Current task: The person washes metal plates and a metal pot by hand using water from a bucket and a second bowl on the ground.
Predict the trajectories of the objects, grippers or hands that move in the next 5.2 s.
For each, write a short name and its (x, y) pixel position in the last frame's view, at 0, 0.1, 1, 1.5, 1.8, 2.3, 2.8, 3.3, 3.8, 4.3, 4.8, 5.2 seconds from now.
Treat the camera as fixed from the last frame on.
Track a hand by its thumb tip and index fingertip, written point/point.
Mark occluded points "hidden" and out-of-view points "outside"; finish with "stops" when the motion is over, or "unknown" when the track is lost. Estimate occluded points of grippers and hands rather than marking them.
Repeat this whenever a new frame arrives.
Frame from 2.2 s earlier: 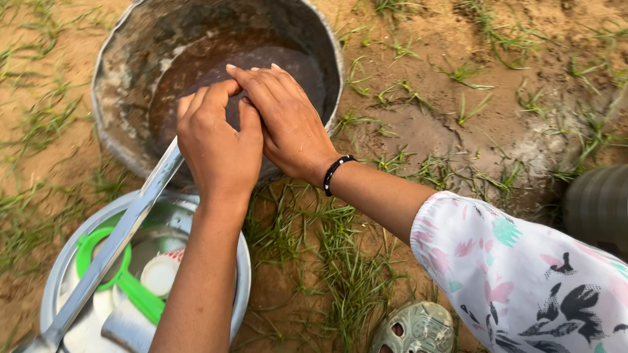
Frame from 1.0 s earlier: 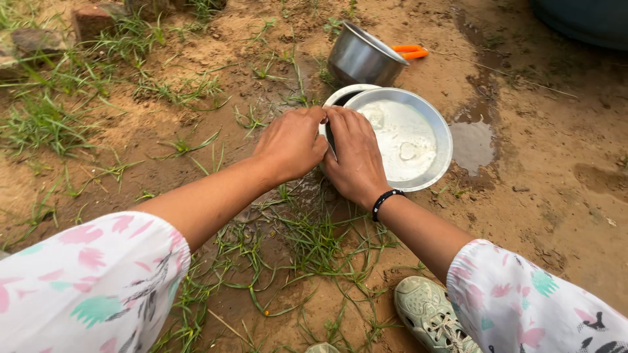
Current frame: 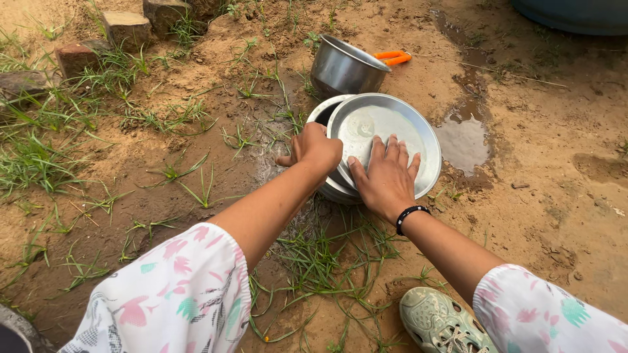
round steel plate: (384, 146) (382, 144) (161, 218) (83, 304) (79, 302) (88, 267) (90, 279) (62, 280) (68, 284) (59, 276) (90, 258) (93, 281)
left hand: (332, 148)/(327, 136) (329, 145)/(328, 142) (125, 253)/(126, 254) (80, 339)/(82, 345) outside outside outside/(7, 334) outside outside (39, 302)/(4, 314) (22, 306)/(47, 283) (19, 296)/(60, 279)
right hand: (351, 159)/(381, 137) (344, 159)/(373, 136) (196, 276)/(119, 248) (164, 308)/(78, 330) (155, 311)/(75, 334) (154, 285)/(89, 297) (149, 303)/(94, 313) (129, 301)/(68, 313) (129, 313)/(77, 321) (117, 308)/(49, 318) (87, 342)/(27, 300) (116, 346)/(36, 339)

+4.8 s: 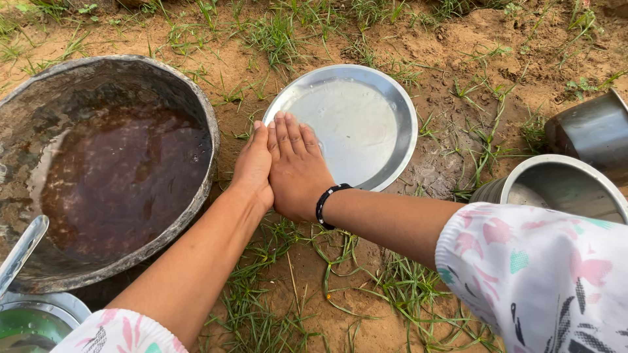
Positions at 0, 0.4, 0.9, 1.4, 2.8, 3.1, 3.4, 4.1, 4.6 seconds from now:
round steel plate: (341, 130) (329, 148) (329, 142) (329, 130) (327, 147) (333, 138) (332, 151) (338, 158) (335, 162)
left hand: (258, 124)/(273, 121) (261, 116)/(281, 125) (258, 112)/(281, 124) (243, 106)/(270, 112) (261, 111)/(284, 124) (249, 97)/(281, 110) (266, 113)/(283, 120) (269, 122)/(294, 136) (261, 124)/(291, 136)
right hand: (275, 182)/(273, 124) (288, 202)/(261, 153) (281, 201)/(260, 145) (265, 180)/(259, 122) (272, 207)/(260, 140) (269, 198)/(264, 127) (276, 222)/(261, 146) (279, 221)/(268, 149) (274, 227)/(267, 153)

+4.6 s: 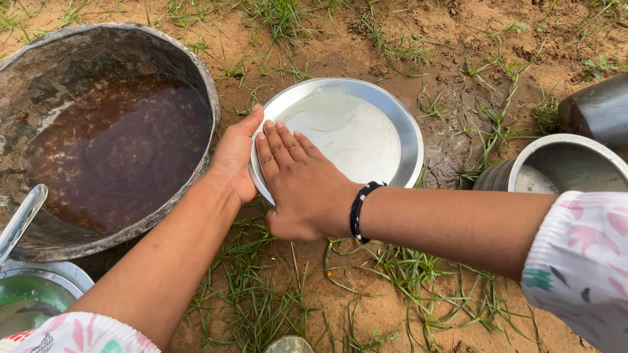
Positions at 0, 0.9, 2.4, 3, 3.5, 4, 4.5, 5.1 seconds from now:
round steel plate: (336, 145) (330, 139) (327, 107) (296, 128) (354, 135) (318, 116) (311, 116) (321, 141)
left hand: (260, 104)/(292, 118) (257, 105)/(276, 104) (247, 88)/(271, 90) (215, 118)/(234, 118) (271, 113)/(294, 119) (223, 105)/(262, 116) (239, 114)/(252, 113) (232, 85)/(280, 83)
right hand: (273, 210)/(267, 134) (298, 149)/(270, 112) (299, 98)/(317, 54) (268, 155)/(292, 113) (312, 86)/(337, 67) (314, 53)/(348, 61) (317, 156)/(266, 139) (256, 134)/(246, 86)

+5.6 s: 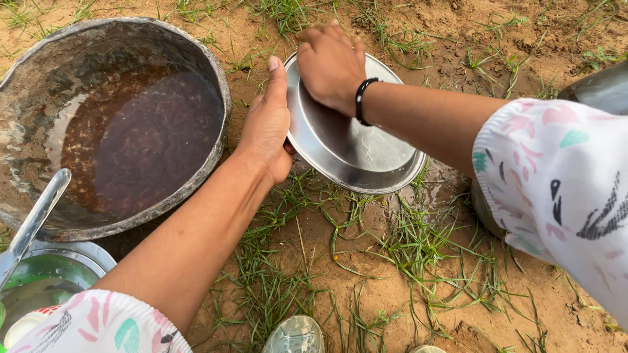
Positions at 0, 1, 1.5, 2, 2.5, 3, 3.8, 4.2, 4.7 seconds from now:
round steel plate: (353, 123) (343, 132) (334, 138) (328, 123) (344, 143) (338, 130) (341, 144) (342, 124) (352, 143)
left hand: (270, 59)/(304, 79) (311, 105)/(312, 111) (310, 116)/(307, 101) (305, 109)/(299, 90) (310, 116)/(315, 105) (306, 113)/(305, 91) (313, 126)/(319, 102) (311, 116)/(317, 89) (327, 102)/(337, 97)
right hand: (305, 44)/(302, 31) (342, 53)/(351, 70) (280, 104)/(264, 68) (344, 58)/(338, 69) (328, 71)/(325, 68) (306, 59)/(302, 55) (303, 88)/(290, 69) (345, 39)/(339, 46) (344, 55)/(339, 63)

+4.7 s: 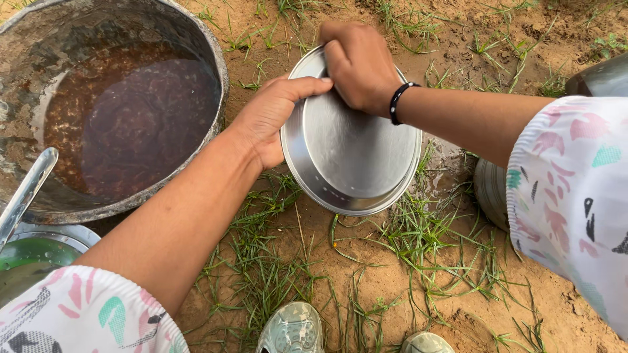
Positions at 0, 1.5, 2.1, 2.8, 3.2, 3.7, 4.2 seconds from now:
round steel plate: (350, 129) (349, 122) (348, 131) (334, 107) (293, 64) (308, 87) (335, 95)
left hand: (324, 86)/(335, 81) (284, 52)/(319, 73) (307, 65)/(330, 79) (258, 48)/(291, 64) (201, 34)/(235, 37) (219, 46)/(250, 55) (243, 31)/(288, 45)
right hand: (343, 36)/(338, 46) (320, 40)/(320, 47) (341, 40)/(339, 52) (370, 34)/(354, 40) (378, 65)/(357, 26) (266, 117)/(252, 59) (318, 9)/outside

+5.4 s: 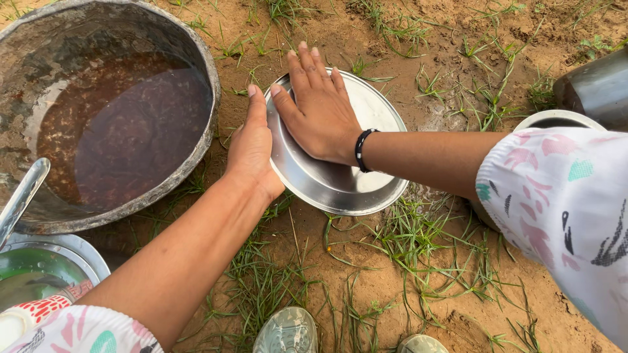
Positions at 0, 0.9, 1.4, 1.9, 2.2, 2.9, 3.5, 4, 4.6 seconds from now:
round steel plate: (338, 141) (308, 132) (345, 152) (338, 148) (328, 140) (275, 138) (338, 168) (342, 170) (321, 156)
left hand: (249, 88)/(287, 94) (218, 94)/(248, 103) (251, 100)/(298, 104) (248, 93)/(291, 107) (242, 100)/(274, 107) (227, 134)/(258, 132) (282, 124)/(294, 115) (281, 97)/(308, 121) (261, 96)/(287, 115)
right hand: (274, 92)/(292, 50) (289, 160)/(310, 115) (278, 98)/(296, 59) (361, 77)/(355, 86) (371, 85)/(370, 104) (304, 117)/(324, 120) (290, 253)/(267, 176) (318, 202)/(278, 164) (320, 159)/(305, 107)

